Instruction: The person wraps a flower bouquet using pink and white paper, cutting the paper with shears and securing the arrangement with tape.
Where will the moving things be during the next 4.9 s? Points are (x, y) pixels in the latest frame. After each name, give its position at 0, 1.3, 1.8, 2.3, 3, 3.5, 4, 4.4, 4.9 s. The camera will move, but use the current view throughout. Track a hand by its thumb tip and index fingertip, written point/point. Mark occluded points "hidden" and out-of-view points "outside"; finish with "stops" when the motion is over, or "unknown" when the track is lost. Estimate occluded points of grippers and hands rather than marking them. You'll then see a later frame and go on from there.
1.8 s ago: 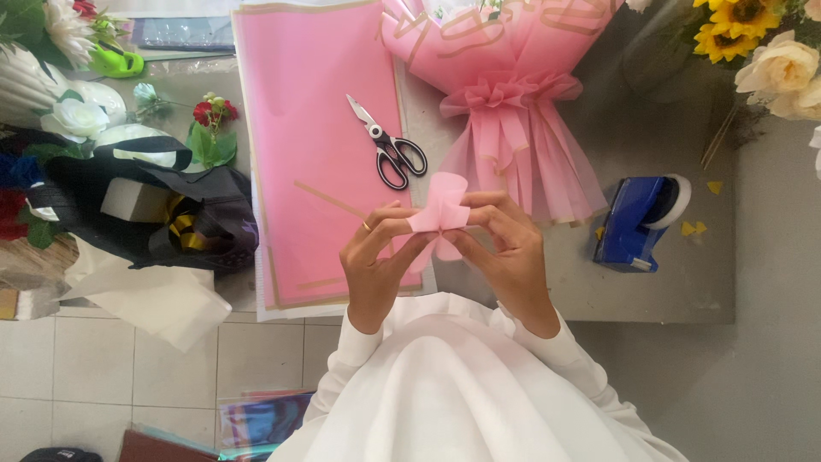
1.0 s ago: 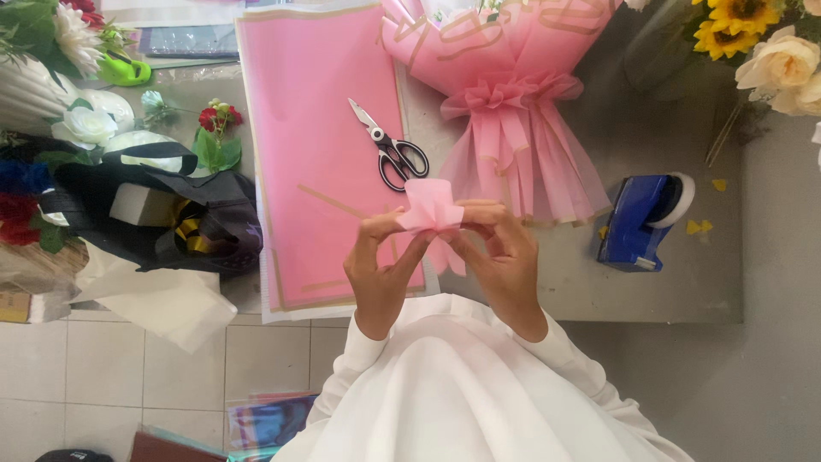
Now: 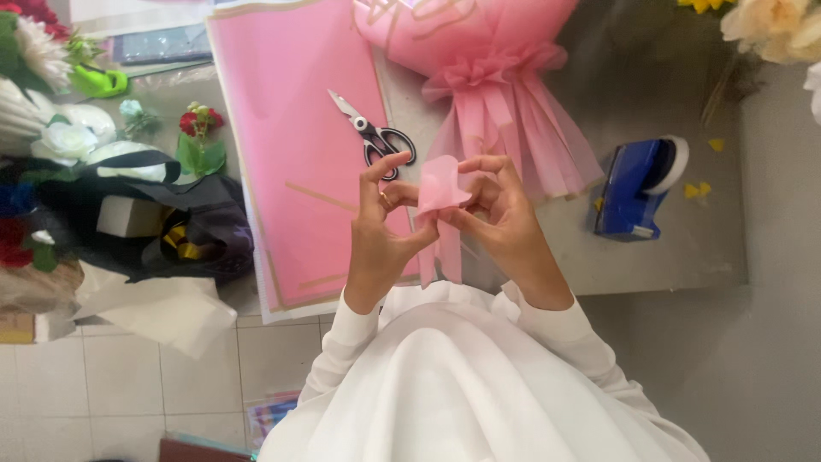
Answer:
small pleated pink wrapping paper piece: (440, 208) (546, 182) (570, 193) (574, 193) (568, 178) (551, 178) (551, 171) (526, 175) (505, 188)
left hand: (435, 217)/(401, 154) (545, 172)/(526, 139) (574, 183)/(553, 146) (573, 182)/(554, 144) (563, 184)/(540, 138) (549, 173)/(522, 131) (545, 177)/(519, 133) (524, 179)/(496, 136) (497, 191)/(473, 142)
right hand: (438, 219)/(462, 170) (655, 242)/(648, 248) (643, 250)/(637, 258) (649, 259)/(654, 243) (585, 180)/(615, 184) (589, 178)/(626, 188) (564, 169)/(596, 186) (532, 175)/(567, 178) (512, 177)/(558, 165)

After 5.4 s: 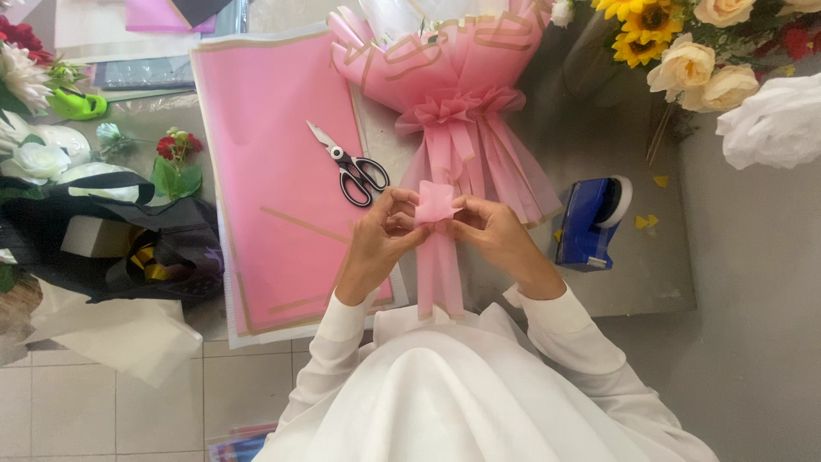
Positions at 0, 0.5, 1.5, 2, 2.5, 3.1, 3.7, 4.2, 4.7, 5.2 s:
small pleated pink wrapping paper piece: (437, 231) (526, 185) (480, 140) (507, 126) (491, 135) (479, 125) (472, 130) (468, 129) (472, 137) (473, 139)
left hand: (432, 228)/(419, 203) (478, 146)/(463, 123) (443, 105)/(434, 96) (459, 112)/(445, 101) (458, 140)/(454, 115) (478, 115)/(468, 115) (460, 129)/(452, 116) (458, 121)/(443, 118) (470, 135)/(466, 125) (468, 136)/(466, 123)
right hand: (441, 223)/(443, 215) (528, 172)/(525, 162) (489, 134)/(494, 104) (510, 109)/(505, 92) (493, 117)/(489, 111) (477, 116)/(482, 104) (474, 122)/(478, 111) (475, 116)/(478, 110) (479, 103)/(494, 95) (482, 110)/(494, 106)

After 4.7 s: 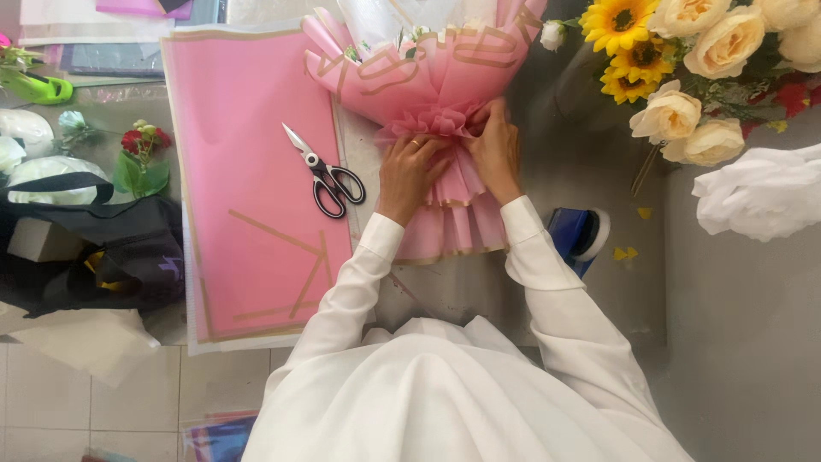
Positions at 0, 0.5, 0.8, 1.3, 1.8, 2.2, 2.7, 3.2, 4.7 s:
small pleated pink wrapping paper piece: (450, 160) (451, 163) (455, 160) (455, 161) (458, 163) (458, 158) (461, 162) (466, 171) (464, 170)
left hand: (448, 158)/(445, 148) (446, 159)/(445, 145) (445, 157)/(445, 140) (446, 155)/(445, 141) (448, 158)/(446, 142) (460, 141)/(448, 142) (454, 152)/(452, 139) (455, 153)/(455, 139) (459, 157)/(457, 138)
right hand: (460, 125)/(476, 118) (462, 133)/(474, 131) (463, 145)/(467, 136) (463, 159)/(467, 149) (469, 162)/(474, 138) (472, 162)/(476, 132) (469, 161)/(478, 128) (494, 166)/(500, 143) (558, 323)/(560, 326)

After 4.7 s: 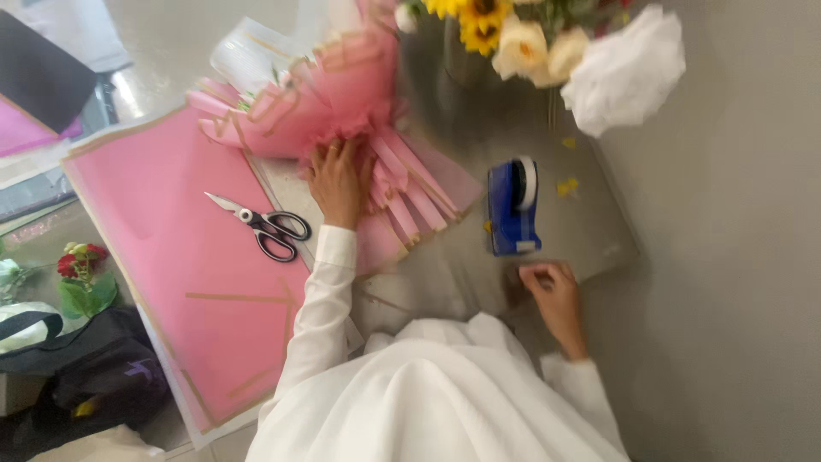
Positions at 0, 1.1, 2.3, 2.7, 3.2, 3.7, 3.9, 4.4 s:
right hand: (523, 270)/(528, 272) (367, 126)/(366, 106) (369, 118)/(370, 89) (376, 117)/(388, 88) (387, 112)/(394, 90) (377, 127)/(387, 112) (386, 121)/(399, 102) (382, 118)/(396, 97)

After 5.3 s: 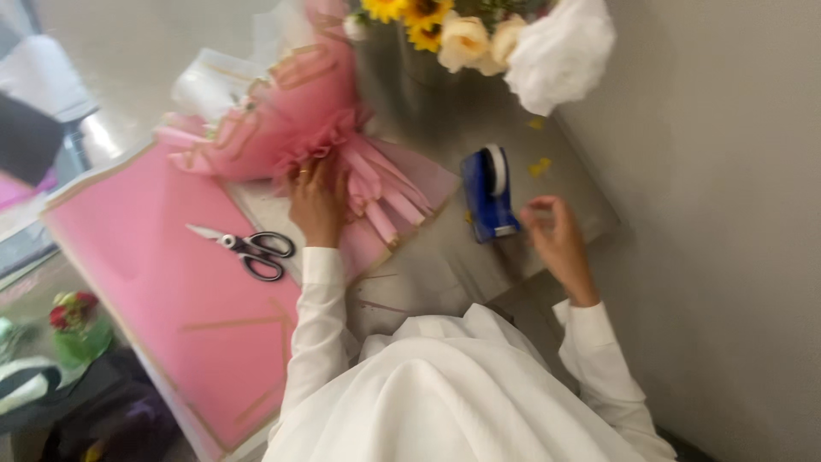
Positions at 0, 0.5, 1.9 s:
small pleated pink wrapping paper piece: (355, 177) (377, 201) (360, 207)
left hand: (346, 169)/(333, 153) (366, 200)/(350, 185) (360, 209)/(343, 193)
right hand: (524, 213)/(534, 203) (507, 215)/(509, 218) (345, 190)/(335, 175)

